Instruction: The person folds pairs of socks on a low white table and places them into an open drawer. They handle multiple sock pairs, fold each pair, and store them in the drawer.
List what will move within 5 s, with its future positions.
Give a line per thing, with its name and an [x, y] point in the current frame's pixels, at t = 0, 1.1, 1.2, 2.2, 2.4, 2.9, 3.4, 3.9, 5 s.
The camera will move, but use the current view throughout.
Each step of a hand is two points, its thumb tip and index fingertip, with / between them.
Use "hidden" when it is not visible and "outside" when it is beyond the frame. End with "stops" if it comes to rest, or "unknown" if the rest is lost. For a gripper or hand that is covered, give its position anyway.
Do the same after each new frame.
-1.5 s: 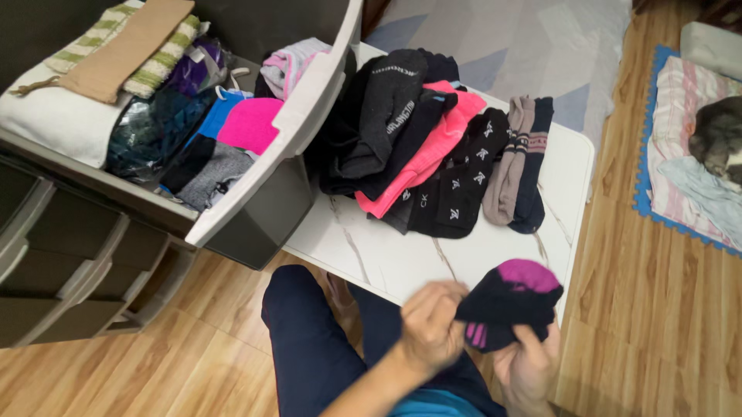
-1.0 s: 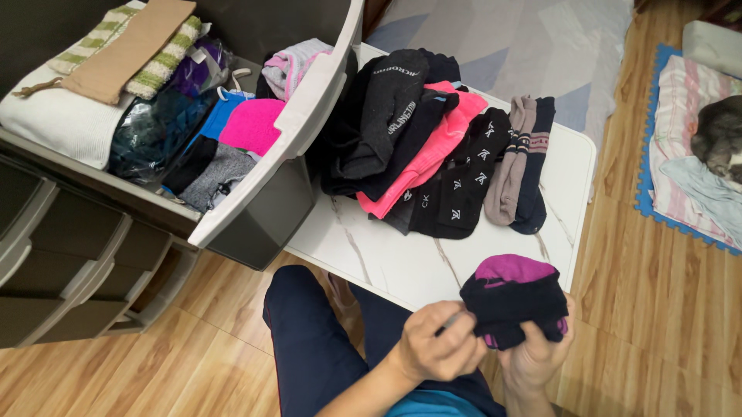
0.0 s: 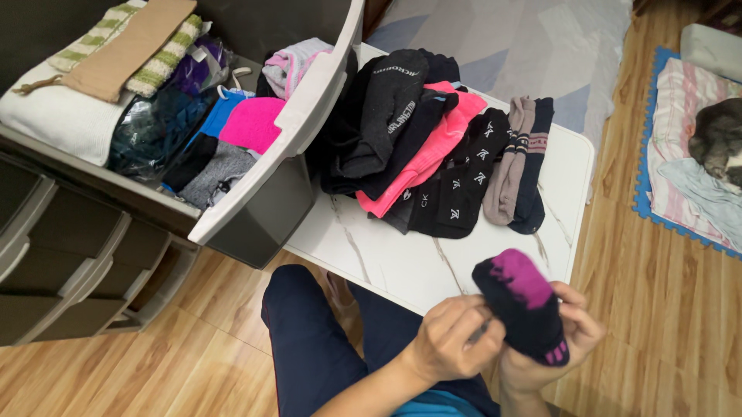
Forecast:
black and purple sock pair: [522, 306] [514, 297] [525, 295] [487, 305] [477, 313] [462, 302] [372, 172] [259, 49] [258, 65]
left hand: [496, 330]/[495, 321] [473, 335]/[475, 316] [468, 320]/[457, 287] [486, 331]/[460, 293] [476, 334]/[448, 305] [445, 313]/[464, 306] [380, 240]/[366, 203] [179, 90]/[134, 44] [152, 79]/[139, 58]
right hand: [516, 310]/[560, 312] [504, 303]/[538, 291] [522, 302]/[563, 277] [517, 280]/[505, 273] [514, 308]/[521, 313] [504, 285]/[501, 274] [419, 183]/[387, 149] [275, 38]/[271, 14] [279, 11]/outside

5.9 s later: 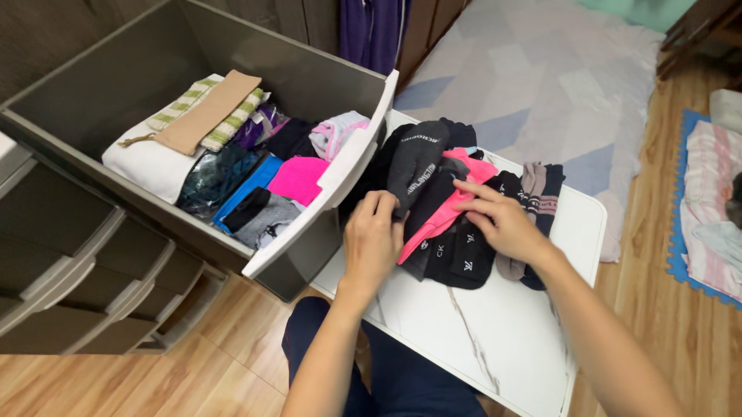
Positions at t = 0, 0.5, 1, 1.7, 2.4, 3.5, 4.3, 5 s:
charcoal Burlington sock: [414, 166] [456, 222] [479, 298] [487, 321] [484, 332] [462, 337] stops
charcoal Burlington sock: hidden [399, 180] [399, 180] [399, 180] [399, 180] [399, 180] [404, 168] [426, 171]
left hand: [399, 215]/[393, 205] [456, 290]/[450, 294] [419, 280]/[413, 270] [451, 319]/[445, 310] [435, 312]/[456, 285] [378, 220]/[367, 201] [403, 197]/[408, 186] [420, 260]/[425, 203]
right hand: [469, 216]/[455, 207] [490, 222]/[474, 218] [548, 282]/[542, 260] [540, 314]/[539, 302] [549, 326]/[548, 308] [460, 190]/[432, 170] [449, 333]/[456, 289] [422, 244]/[436, 181]

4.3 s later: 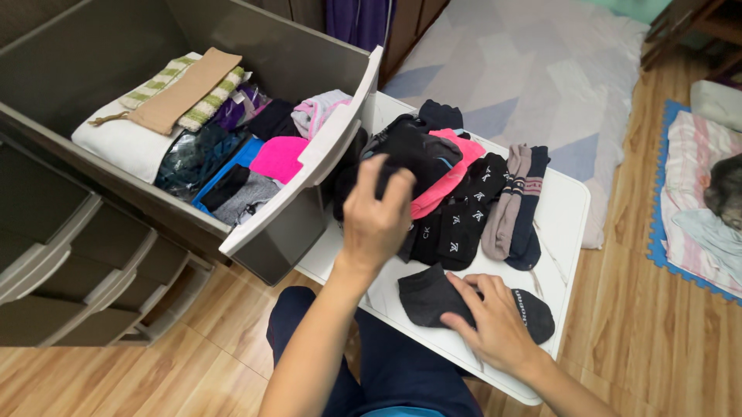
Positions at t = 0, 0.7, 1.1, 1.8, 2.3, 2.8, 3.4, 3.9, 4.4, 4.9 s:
gray Burlington sock: hidden hidden [429, 231] [418, 232] [517, 254] [487, 287] [485, 279] [471, 301] stops
charcoal Burlington sock: [406, 151] [426, 155] hidden hidden hidden [392, 153] [392, 153] [392, 153] [410, 170] [426, 185]
navy sock with blue marking: [415, 181] [415, 181] [415, 181] [415, 181] [415, 181] [415, 181] [415, 181] [415, 181] [442, 183] [464, 185]
neon pink socks: [446, 176] [446, 176] [456, 166] [447, 156] [462, 151] [462, 151] [462, 151] [462, 151] [436, 145] [418, 125]
left hand: [404, 180]/[409, 169] [419, 245]/[425, 188] [399, 207]/[392, 173] [396, 203]/[382, 170] [408, 237]/[413, 182] [444, 265]/[446, 248] [436, 266]/[438, 245] [398, 223]/[429, 193] [403, 187]/[412, 139] [392, 161]/[389, 108]
right hand: [445, 317]/[453, 273] [421, 229]/[436, 165] [459, 231]/[467, 190] [448, 240]/[435, 230] [523, 233]/[518, 222] [502, 277]/[488, 254] [524, 313]/[521, 284] [514, 258]/[507, 231] [445, 248]/[432, 230] [443, 245]/[434, 226]

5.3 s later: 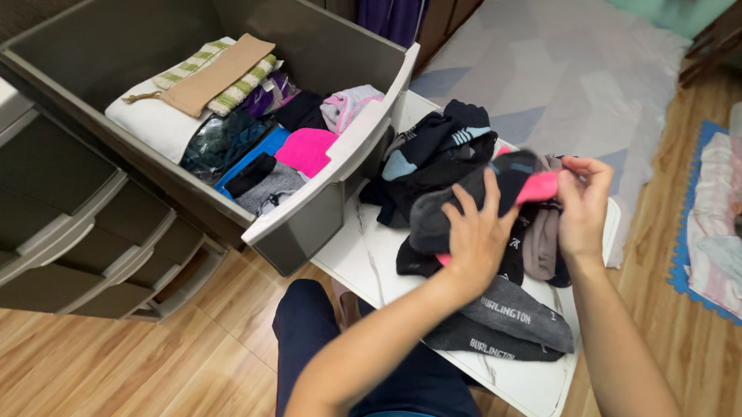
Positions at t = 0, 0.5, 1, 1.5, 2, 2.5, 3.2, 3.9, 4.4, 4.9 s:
charcoal Burlington sock: [487, 342] [487, 342] [487, 342] [487, 342] [487, 342] [487, 342] [504, 334] [424, 184] stops
gray Burlington sock: [510, 310] [510, 310] [510, 310] [510, 310] [510, 310] [485, 263] [487, 251] [553, 196] [626, 247] [501, 263]
gray Burlington sock: hidden hidden [471, 209] [428, 183] [385, 202] [432, 325] [440, 275] [447, 232] [467, 300] [437, 303]
charcoal Burlington sock: [458, 199] [486, 204] [548, 244] [552, 221] [482, 169] stops
navy sock with blue marking: [508, 191] [498, 230] [509, 219] [522, 206] [537, 190] stops
neon pink socks: [527, 191] [466, 223] stops
left hand: [499, 218]/[516, 199] [468, 256]/[478, 239] [416, 224]/[409, 210] [400, 191]/[391, 186] [363, 223]/[354, 214] [404, 278]/[415, 263] [489, 348]/[493, 344] [400, 178]/[394, 176] [451, 257]/[444, 237] [470, 334]/[461, 324]
right hand: [565, 170]/[576, 156] [507, 203]/[507, 183] [615, 189]/[618, 187] [573, 166]/[579, 144] [498, 291]/[505, 268] [522, 256]/[514, 246] [510, 229]/[515, 221] [577, 180]/[579, 181] [676, 244]/[669, 245] [543, 259]/[557, 245]

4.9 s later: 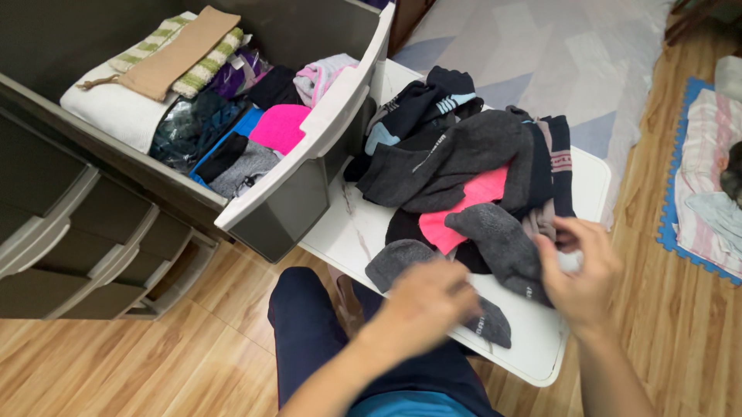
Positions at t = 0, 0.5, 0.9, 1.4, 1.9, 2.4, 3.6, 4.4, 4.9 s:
gray Burlington sock: [506, 247] [512, 245] [512, 245] [512, 245] [512, 245] [517, 243] [614, 225] [619, 258] [530, 252]
gray Burlington sock: [438, 290] [519, 327] [497, 312] [493, 331] [461, 299] [491, 343] stops
left hand: [472, 318]/[463, 308] [521, 310]/[512, 292] [501, 320]/[486, 249] [484, 384]/[508, 328] [486, 307]/[484, 297] [525, 308]/[537, 293] [563, 211]/[569, 174] [556, 246]/[557, 223] [476, 194]/[481, 187]
right hand: [543, 238]/[558, 223] [527, 327]/[523, 303] [531, 289]/[535, 278] [518, 306]/[535, 291] [513, 335]/[516, 330] [570, 296]/[567, 276] [598, 204]/[598, 186] [569, 232]/[573, 233] [645, 227]/[611, 227]

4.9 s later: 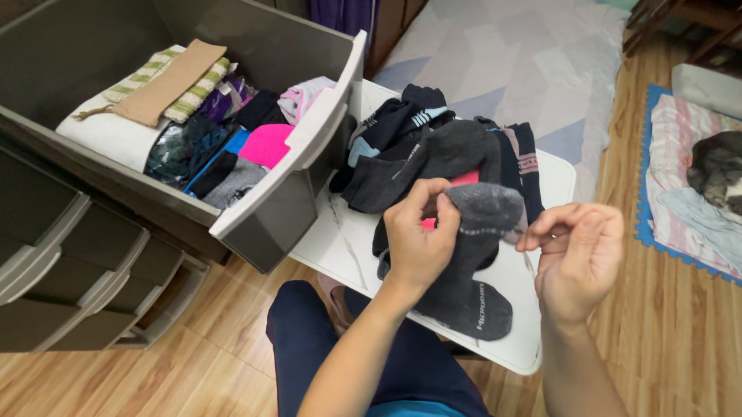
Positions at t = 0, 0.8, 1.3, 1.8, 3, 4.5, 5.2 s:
gray Burlington sock: [478, 229] [458, 242] [434, 261] [438, 255] [411, 262] hidden hidden
gray plastic drawer with white front: [189, 116] [189, 116] [189, 116] [189, 116] [189, 116] [272, 124] [38, 272]
left hand: [447, 192]/[452, 186] [473, 231]/[449, 208] [458, 229]/[430, 209] [449, 230]/[424, 220] [394, 223]/[397, 226] [217, 190]/[197, 204] outside
right hand: [598, 213]/[571, 216] [520, 198]/[519, 214] [450, 237]/[461, 214] [466, 242]/[462, 220] [479, 239]/[471, 234] [436, 100]/[432, 82] [290, 109]/[273, 91]

